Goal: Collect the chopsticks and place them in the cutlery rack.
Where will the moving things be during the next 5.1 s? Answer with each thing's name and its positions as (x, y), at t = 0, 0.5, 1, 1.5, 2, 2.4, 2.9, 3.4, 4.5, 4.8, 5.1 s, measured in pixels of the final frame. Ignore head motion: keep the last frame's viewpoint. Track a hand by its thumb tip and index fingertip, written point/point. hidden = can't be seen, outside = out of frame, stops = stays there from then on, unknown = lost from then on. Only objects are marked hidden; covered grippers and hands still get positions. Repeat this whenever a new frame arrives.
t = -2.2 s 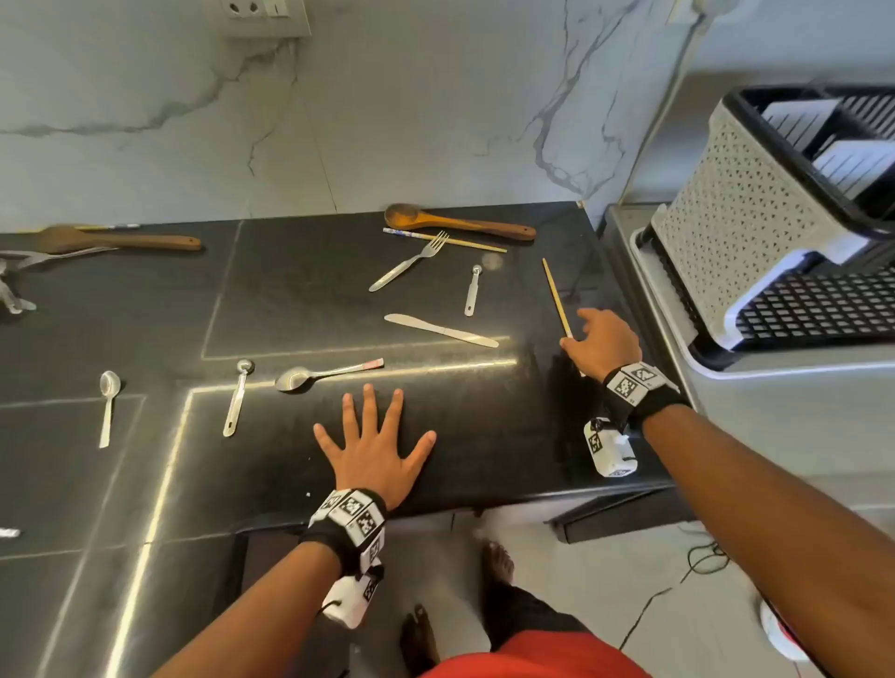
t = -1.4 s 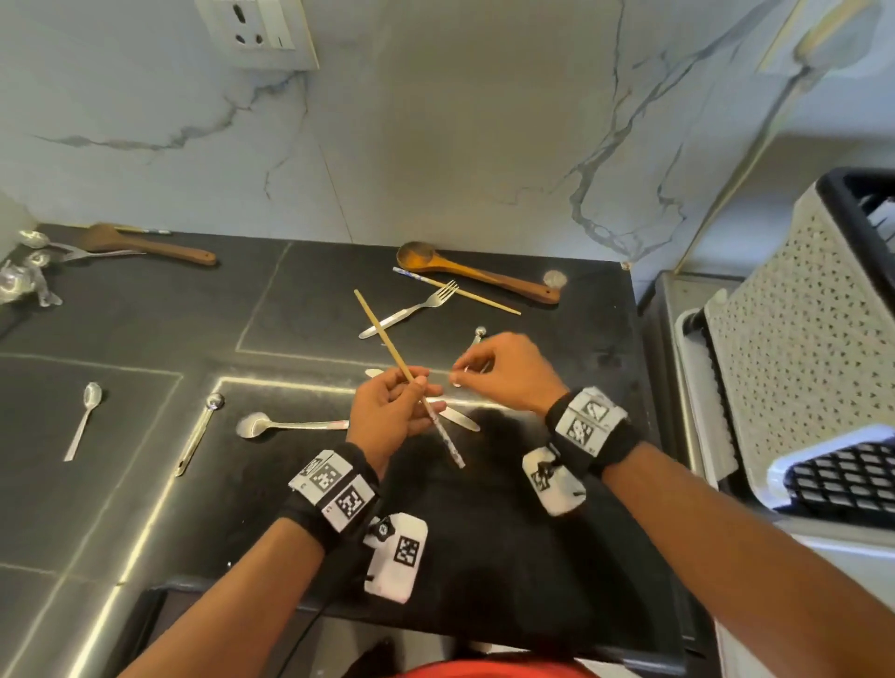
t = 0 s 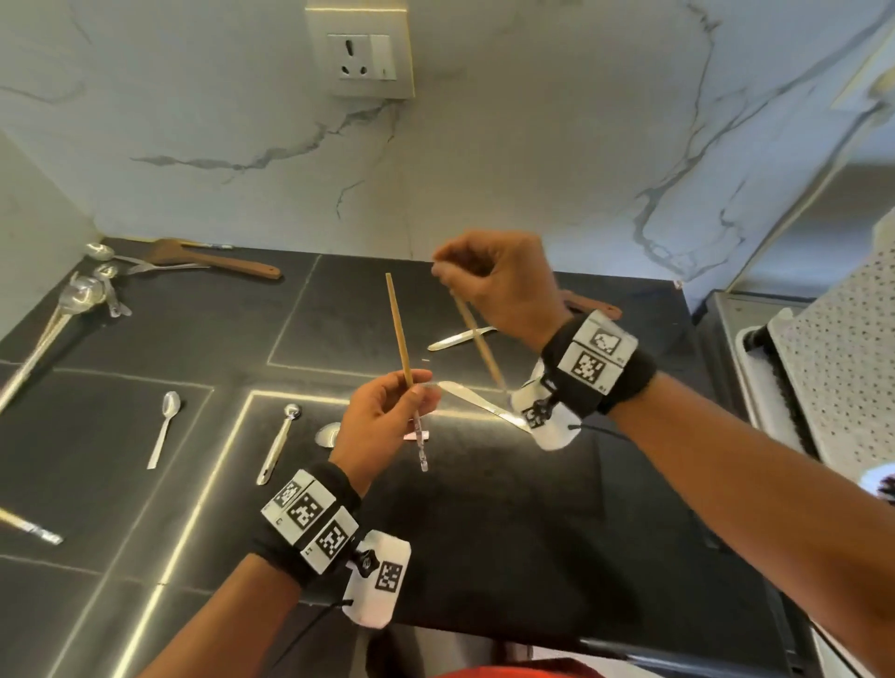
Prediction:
wooden chopstick with blue patterned end: (407, 372) (200, 472) outside outside hidden hidden hidden hidden hidden hidden hidden
wooden chopstick with blue patterned end: (480, 340) (222, 451) outside (2, 572) hidden hidden hidden hidden hidden hidden hidden
wooden chopstick with blue patterned end: (17, 521) (17, 521) (20, 503) outside hidden hidden hidden hidden hidden hidden hidden
wooden chopstick with blue patterned end: (50, 324) (50, 324) (50, 324) (50, 324) (50, 324) (50, 324) (50, 324) (29, 319) hidden hidden hidden
bundle of wooden chopsticks: hidden hidden hidden hidden outside outside outside outside (71, 403) (76, 390) (78, 384)
long steel ladle: (49, 338) (49, 338) (49, 338) (49, 338) (49, 338) (49, 338) (67, 359) stops
left hand: (417, 388)/(429, 377) (194, 476)/(212, 468) outside outside (5, 492)/(19, 478) outside outside outside (82, 395)/(93, 389) (88, 384)/(92, 375) (88, 378)/(91, 369)
right hand: (440, 265)/(439, 252) (144, 377)/(136, 366) (28, 536)/(51, 517) (30, 542)/(38, 540) (82, 476)/(81, 478) (59, 397)/(39, 381) (28, 378)/(33, 373) (9, 385)/(22, 367) (117, 402)/(96, 398) (152, 327)/(147, 325) (199, 260)/(214, 258)

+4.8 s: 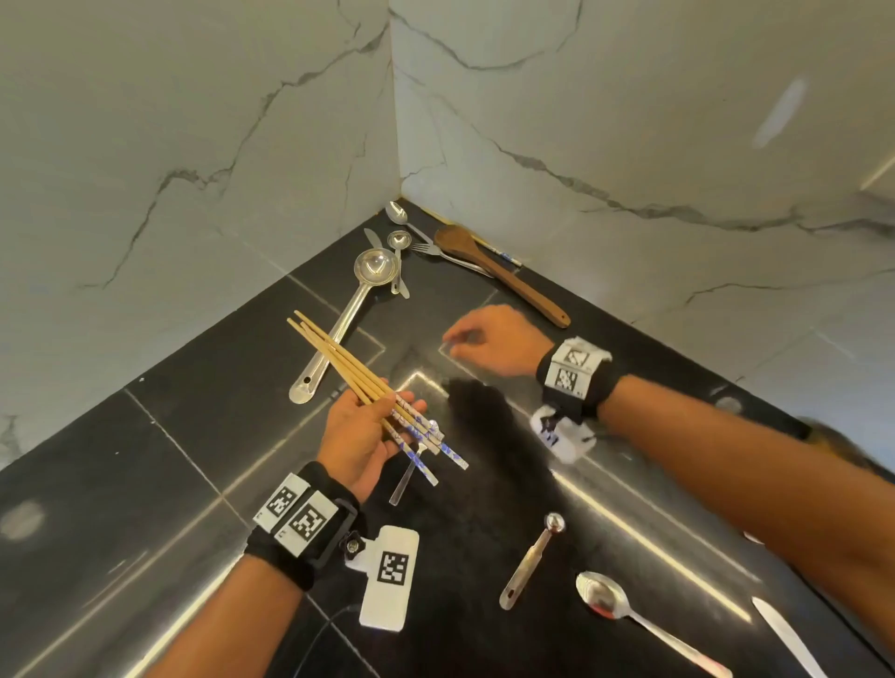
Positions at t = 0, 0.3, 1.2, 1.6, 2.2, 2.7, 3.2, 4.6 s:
wooden chopstick with blue patterned end: (473, 235) (467, 233) (638, 384) (633, 399) hidden hidden hidden hidden
bundle of wooden chopsticks: (376, 397) (378, 390) (459, 396) (499, 406) (528, 471) (536, 506) (647, 553) outside
left hand: (389, 396)/(393, 386) (390, 387)/(394, 377) (476, 404)/(478, 390) (516, 434)/(517, 411) (546, 489)/(555, 474) (562, 515)/(575, 506) (686, 593)/(687, 584) outside
right hand: (454, 348)/(443, 339) (496, 272)/(503, 270) (654, 412)/(664, 425) (638, 420)/(636, 393) (557, 503)/(544, 473) (578, 586)/(594, 533) outside/(684, 606) outside

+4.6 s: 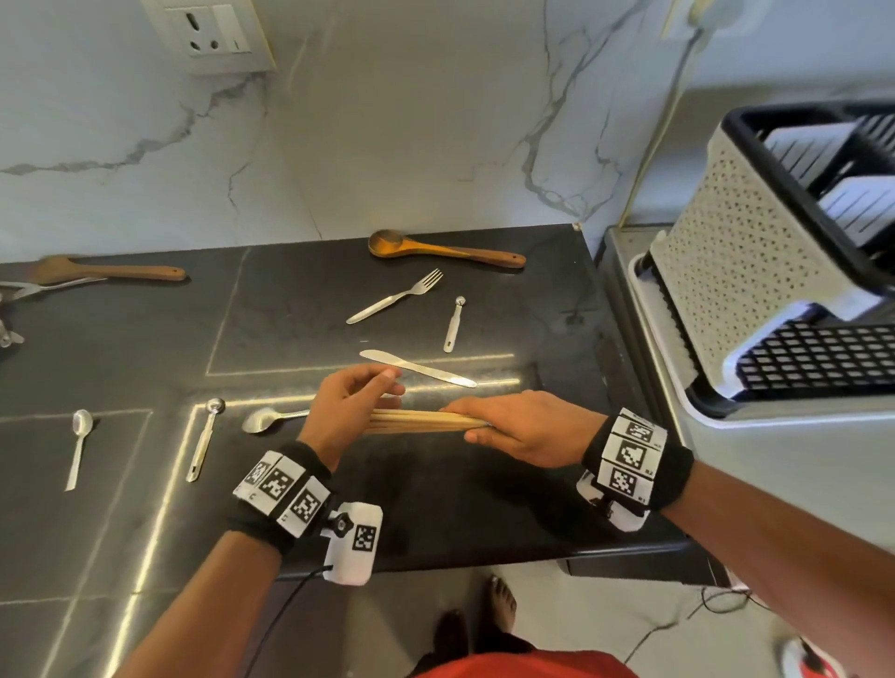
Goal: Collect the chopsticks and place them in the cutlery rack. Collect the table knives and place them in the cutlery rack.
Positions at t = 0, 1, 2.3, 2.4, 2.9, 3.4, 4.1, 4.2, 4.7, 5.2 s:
bundle of wooden chopsticks: (431, 421) (547, 450) outside outside outside outside outside outside hidden hidden
left hand: (390, 372)/(404, 373) (541, 419)/(505, 456) outside outside outside outside (502, 376)/(470, 343) (463, 391)/(431, 359) (335, 421)/(318, 381) (334, 419)/(320, 385)
right hand: (469, 430)/(442, 414) (573, 475)/(573, 462) outside outside outside outside (619, 336)/(602, 327) (567, 352)/(552, 341) (415, 378)/(416, 365) (446, 387)/(438, 369)

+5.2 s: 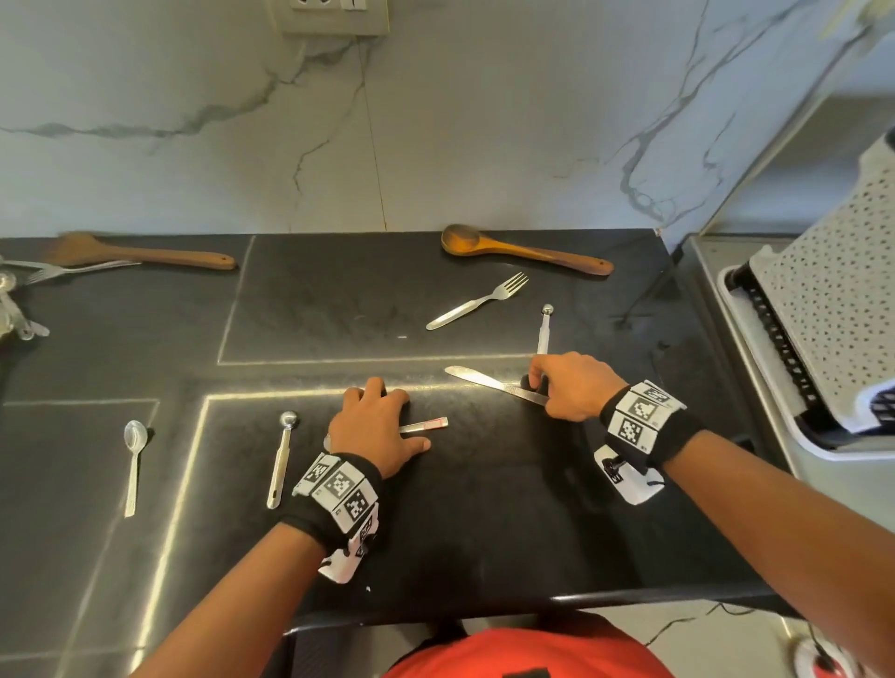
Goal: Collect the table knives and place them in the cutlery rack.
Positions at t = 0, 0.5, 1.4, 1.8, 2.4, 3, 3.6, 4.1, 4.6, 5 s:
steel table knife: (509, 389) (457, 378) (116, 536) (87, 482) (84, 451) (62, 441) (68, 452) (70, 458) (94, 463) (130, 459)
steel table knife: hidden outside outside outside outside outside (135, 360) (198, 364) (208, 374) (154, 397)
left hand: (430, 440)/(407, 398) (407, 412)/(381, 387) (73, 532)/(99, 519) (65, 479)/(66, 461) (55, 440)/(62, 425) (32, 428)/(40, 412) (32, 438)/(41, 424) (32, 449)/(46, 436) (54, 455)/(69, 444) (91, 449)/(107, 443)
right hand: (548, 407)/(535, 386) (485, 411)/(477, 402) (198, 442)/(187, 431) (146, 314)/(128, 292) (120, 302)/(129, 294) (53, 341)/(58, 334) (141, 375)/(147, 362) (228, 372)/(218, 356) (244, 381)/(232, 363) (206, 414)/(183, 407)

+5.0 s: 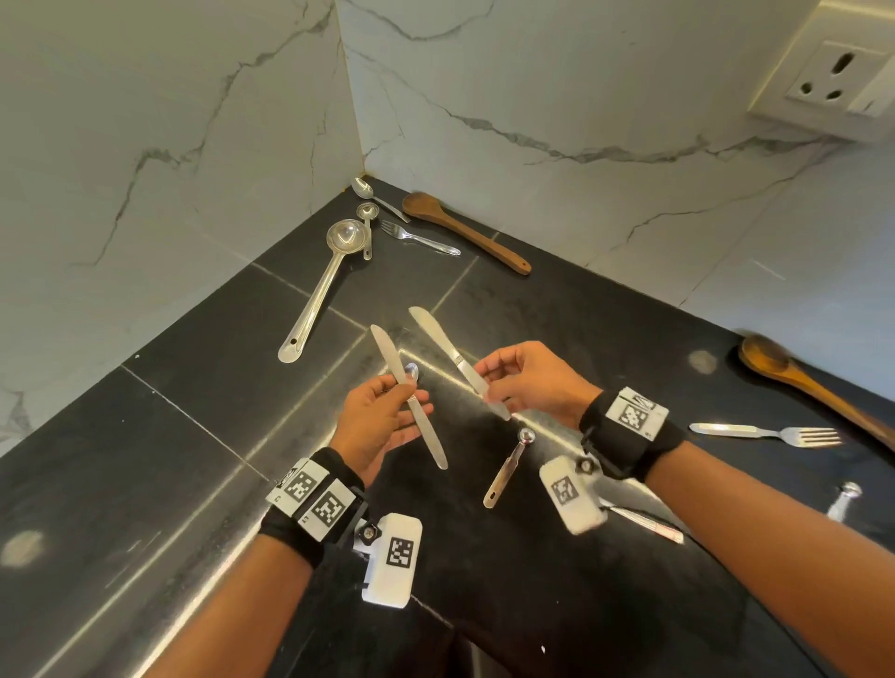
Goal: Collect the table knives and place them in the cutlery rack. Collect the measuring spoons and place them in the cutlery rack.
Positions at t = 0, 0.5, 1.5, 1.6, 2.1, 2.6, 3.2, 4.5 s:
steel table knife: (408, 396) (520, 426) hidden hidden hidden outside hidden hidden
steel table knife: (459, 362) (530, 422) hidden hidden hidden hidden hidden hidden
left hand: (412, 381)/(419, 381) (528, 417)/(530, 402) unknown
right hand: (491, 401)/(476, 383) (565, 471)/(550, 440) unknown

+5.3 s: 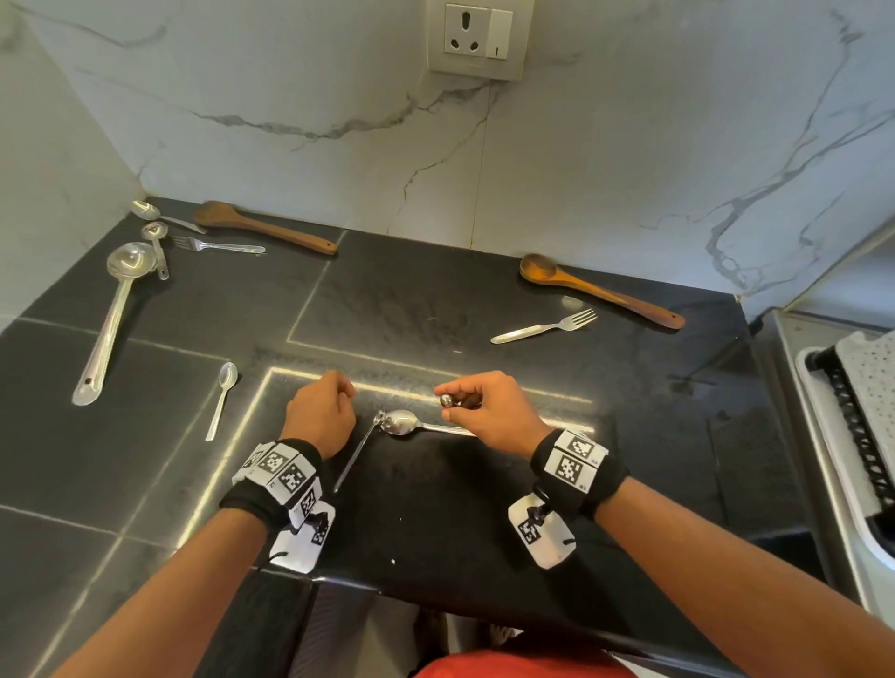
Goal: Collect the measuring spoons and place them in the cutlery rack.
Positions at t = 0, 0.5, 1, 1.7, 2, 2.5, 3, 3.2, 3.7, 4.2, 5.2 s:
smallest steel measuring spoon: (453, 401) (443, 414) (432, 429) (319, 318) (325, 301) (323, 309) (308, 310) (297, 306) (295, 309) (288, 324) outside
small steel measuring spoon: (358, 450) (370, 476) (430, 437) hidden hidden hidden hidden hidden hidden hidden hidden
larger steel measuring spoon: (158, 249) (158, 249) (158, 249) (158, 249) (152, 239) (195, 300) (240, 343) (275, 362) (292, 376) (303, 340) outside
left hand: (338, 400)/(350, 397) (378, 442)/(371, 427) (390, 411)/(390, 406) (258, 335)/(255, 326) (192, 288)/(172, 281) (221, 312)/(207, 331) (233, 328)/(227, 312) (246, 326)/(243, 321) (274, 338)/(280, 335) (298, 338)/(302, 333) (768, 355)/(780, 350)
right hand: (441, 411)/(432, 389) (423, 422)/(409, 421) (402, 403)/(391, 399) (333, 322)/(331, 336) (338, 304)/(338, 316) (335, 312)/(338, 324) (320, 312)/(320, 325) (310, 309)/(304, 319) (307, 313)/(302, 320) (304, 326)/(300, 333) outside

